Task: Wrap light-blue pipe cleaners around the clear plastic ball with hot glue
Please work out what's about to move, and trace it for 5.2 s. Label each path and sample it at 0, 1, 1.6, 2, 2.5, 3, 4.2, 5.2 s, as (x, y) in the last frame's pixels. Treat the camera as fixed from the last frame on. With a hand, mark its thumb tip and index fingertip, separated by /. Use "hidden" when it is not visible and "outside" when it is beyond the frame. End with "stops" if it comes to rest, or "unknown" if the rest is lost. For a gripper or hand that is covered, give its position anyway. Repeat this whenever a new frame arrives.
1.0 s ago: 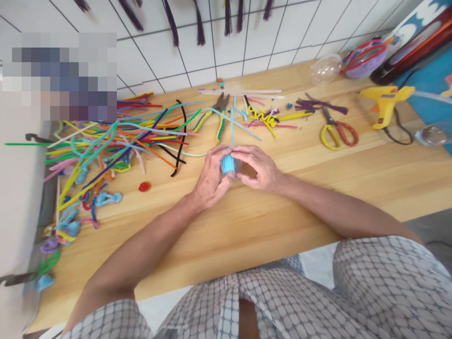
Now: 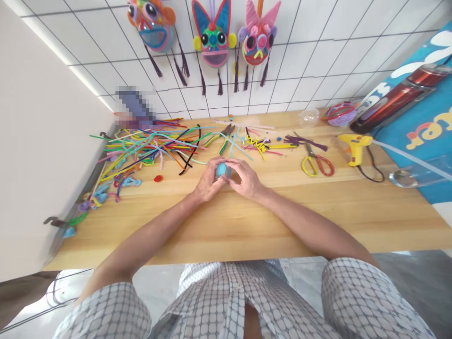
right hand: (225, 177)/(223, 164) (228, 179)/(225, 161) (230, 177)/(226, 163) (228, 178)/(226, 163) (229, 178)/(226, 164) (229, 178)/(227, 165) (229, 179)/(225, 161) (300, 158)/(304, 156)

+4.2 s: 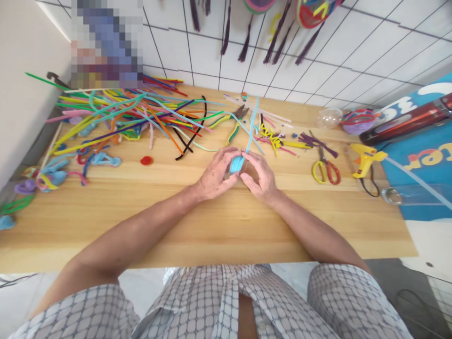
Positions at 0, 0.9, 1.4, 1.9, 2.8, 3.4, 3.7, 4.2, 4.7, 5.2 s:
light-blue pipe cleaner: (252, 129) (244, 134) (238, 132) (240, 112) (236, 96) (237, 98) stops
yellow hot glue gun: (368, 156) (368, 156) (371, 147) (374, 135) (273, 157) (270, 159) stops
left hand: (239, 175)/(243, 156) (236, 170)/(239, 152) (237, 171)/(238, 147) (235, 167)/(240, 145) stops
right hand: (241, 176)/(240, 153) (320, 164)/(321, 161) unknown

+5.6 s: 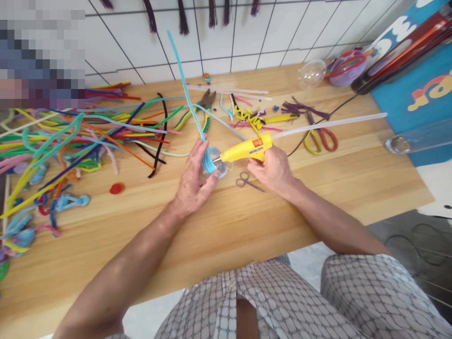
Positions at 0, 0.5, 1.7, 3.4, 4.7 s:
light-blue pipe cleaner: (186, 91) (186, 92) (188, 93) (200, 118) (225, 131)
yellow hot glue gun: (250, 149) (250, 150) (250, 150) (371, 126) (347, 133)
left hand: (218, 174)/(208, 141) (219, 174)/(209, 141) (218, 174)/(207, 140) (221, 174)/(213, 144) (225, 180)/(220, 149)
right hand: (252, 161)/(249, 160) (254, 163)/(252, 163) (253, 163)/(251, 162) (354, 143)/(365, 138) (217, 151)/(221, 148)

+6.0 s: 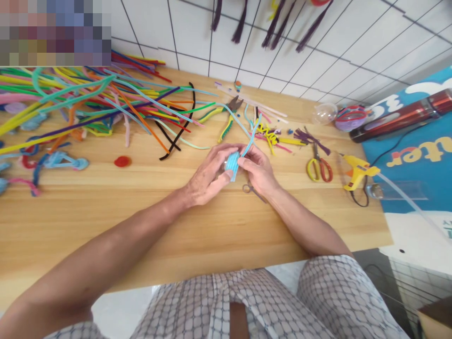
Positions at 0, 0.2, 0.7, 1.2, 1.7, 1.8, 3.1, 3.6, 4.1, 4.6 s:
light-blue pipe cleaner: (251, 141) (252, 142) (253, 141) (253, 141) (253, 141) (253, 141) (253, 137) (251, 134) (245, 134) (246, 132)
left hand: (233, 174)/(241, 152) (235, 176)/(241, 151) (236, 180)/(237, 146) (233, 180)/(239, 148) (234, 181)/(239, 148) (235, 182)/(239, 148) (236, 174)/(238, 151) (233, 173)/(241, 155) (233, 174)/(237, 154) (232, 172)/(232, 151)
right hand: (235, 159)/(240, 156) (235, 159)/(239, 155) (237, 156)/(240, 153) (236, 156)/(239, 153) (237, 156)/(240, 152) (237, 155)/(240, 152) (240, 152)/(241, 153) (238, 155)/(241, 156) (238, 157)/(243, 144) (240, 154)/(238, 148)

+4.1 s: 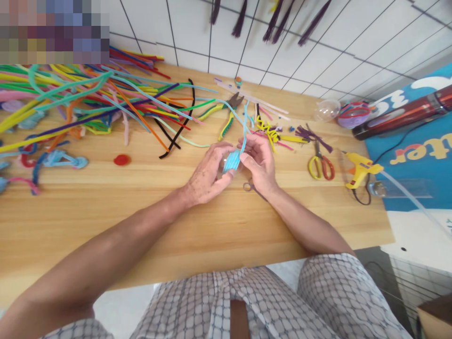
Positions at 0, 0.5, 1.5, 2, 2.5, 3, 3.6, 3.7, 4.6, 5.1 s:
light-blue pipe cleaner: (245, 132) (247, 129) (249, 129) (249, 129) (236, 130) (231, 128) (231, 130) (232, 130) (235, 129) (269, 132)
left hand: (233, 173)/(237, 152) (232, 170)/(232, 149) (230, 166)/(232, 148) (234, 169)/(233, 154) (228, 159)/(226, 149) (225, 155)/(224, 147) (227, 158)/(224, 147) (227, 157)/(224, 147) (230, 164)/(229, 149) (233, 177)/(240, 162)
right hand: (239, 155)/(244, 142) (240, 152)/(239, 146) (238, 155)/(236, 152) (237, 158)/(236, 156) (234, 169)/(232, 157) (230, 175)/(226, 161) (228, 174)/(228, 160) (228, 175)/(228, 161) (244, 157)/(246, 142) (292, 116)/(279, 118)

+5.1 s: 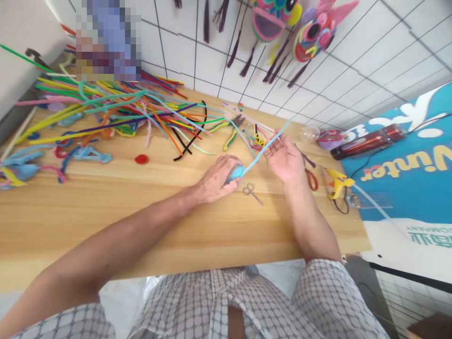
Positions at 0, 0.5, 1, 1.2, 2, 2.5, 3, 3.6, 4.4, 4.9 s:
clear plastic ball with light-blue wrapping: (235, 173) (237, 174) (237, 174) (236, 174) (229, 165) (225, 162) (225, 162) (226, 162) (226, 161) (232, 168)
light-blue pipe cleaner: (266, 146) (261, 146) (257, 146) (264, 144) (260, 169) (252, 173) (261, 155) (261, 153) (258, 143) (258, 156)
left hand: (236, 181)/(242, 168) (236, 181)/(243, 169) (237, 181)/(244, 171) (237, 180)/(243, 170) (233, 166)/(232, 156) (231, 160)/(227, 152) (230, 160)/(227, 152) (230, 160)/(228, 152) (231, 160)/(228, 152) (234, 172)/(236, 160)
right hand: (284, 135)/(274, 137) (276, 136)/(269, 144) (276, 124)/(267, 129) (289, 121)/(282, 125) (254, 174)/(249, 165) (247, 190)/(252, 202) (266, 179)/(261, 177) (240, 180)/(238, 179) (237, 171)/(241, 171) (258, 154)/(253, 155)

